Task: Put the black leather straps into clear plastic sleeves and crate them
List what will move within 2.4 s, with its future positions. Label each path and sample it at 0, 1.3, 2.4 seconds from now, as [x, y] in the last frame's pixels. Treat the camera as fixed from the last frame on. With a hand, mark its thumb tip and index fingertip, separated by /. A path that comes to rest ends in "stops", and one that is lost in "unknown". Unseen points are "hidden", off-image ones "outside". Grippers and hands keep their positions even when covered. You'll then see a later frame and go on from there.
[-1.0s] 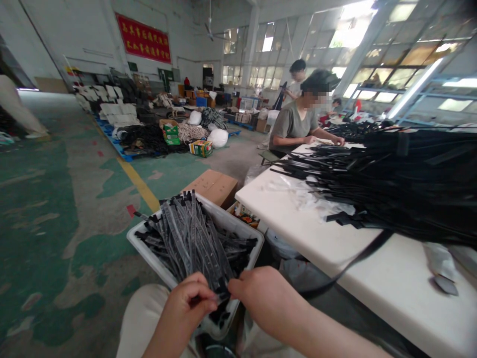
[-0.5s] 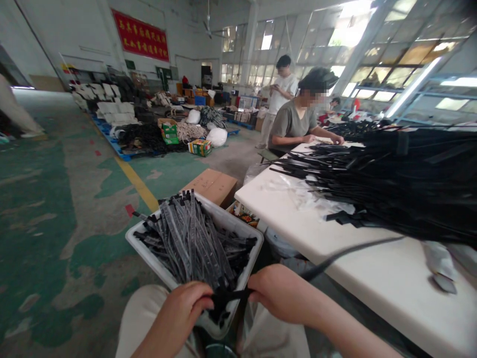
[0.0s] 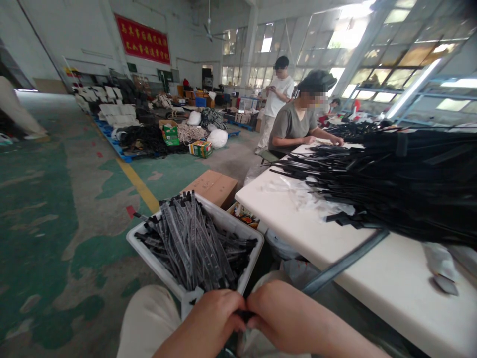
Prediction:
black leather strap: [307, 290] [274, 308] [282, 336]
clear plastic sleeve: [189, 301] [199, 300] [210, 279]
left hand: [229, 317]/[243, 320] [263, 301]/[260, 292] [275, 308]/[260, 321]
right hand: [255, 324]/[261, 323] [269, 323]/[278, 333] [284, 357]/outside

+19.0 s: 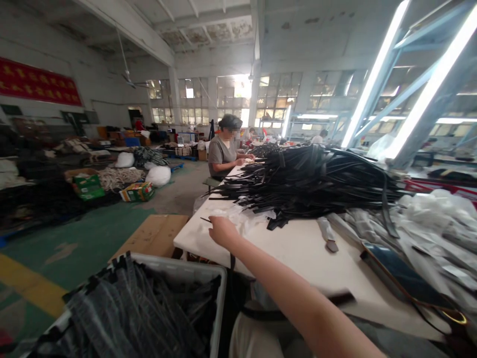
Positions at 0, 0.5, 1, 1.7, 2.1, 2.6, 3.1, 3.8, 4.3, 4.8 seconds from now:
black leather strap: [257, 314] [258, 335] [177, 345] outside outside [159, 347] outside outside outside outside
clear plastic sleeve: hidden [163, 303] outside outside outside outside outside outside outside hidden
right hand: [210, 231]/[210, 226] outside [152, 356]/outside outside [169, 335]/[182, 343] [160, 353]/[179, 349] outside outside outside [186, 356]/outside

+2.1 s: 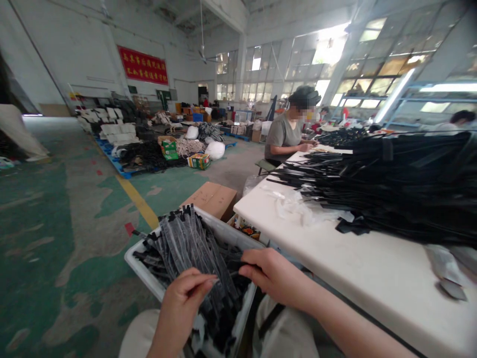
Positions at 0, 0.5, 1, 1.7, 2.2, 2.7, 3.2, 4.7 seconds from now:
black leather strap: [270, 318] [231, 274] [231, 287] [231, 286] [236, 308] [236, 296] [236, 308] [244, 308]
clear plastic sleeve: [200, 320] [203, 311] [212, 309] [210, 319] [214, 333] hidden hidden hidden
left hand: [212, 279]/[215, 285] [217, 283]/[211, 302] [225, 298]/[210, 310] [226, 293]/[215, 315] [229, 307]/[222, 321] [220, 288]/[220, 301] [221, 296]/[212, 309] [221, 285]/[217, 293]
right hand: [240, 270]/[249, 280] [233, 278]/[245, 283] [236, 291]/[249, 297] [237, 292]/[251, 301] [242, 320]/[246, 310] [244, 290]/[244, 294] [242, 300]/[251, 312] [245, 309]/[259, 321]

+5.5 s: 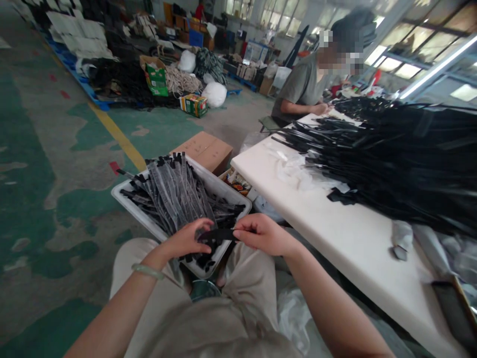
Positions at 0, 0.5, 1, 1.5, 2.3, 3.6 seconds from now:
black leather strap: [222, 236] [269, 241] [233, 268] [256, 279] [261, 282] [279, 243]
clear plastic sleeve: hidden [214, 222] [184, 242] [191, 246] [201, 246] [232, 225]
left hand: [213, 249]/[211, 224] [218, 214]/[206, 225] [217, 245]/[211, 253] [229, 266]/[224, 264] [240, 268]/[241, 269] [244, 217]/[232, 227]
right hand: [233, 236]/[245, 247] [300, 251]/[309, 268] [245, 275]/[253, 288] [277, 290]/[286, 304] [275, 295]/[284, 306] [305, 253]/[303, 266]

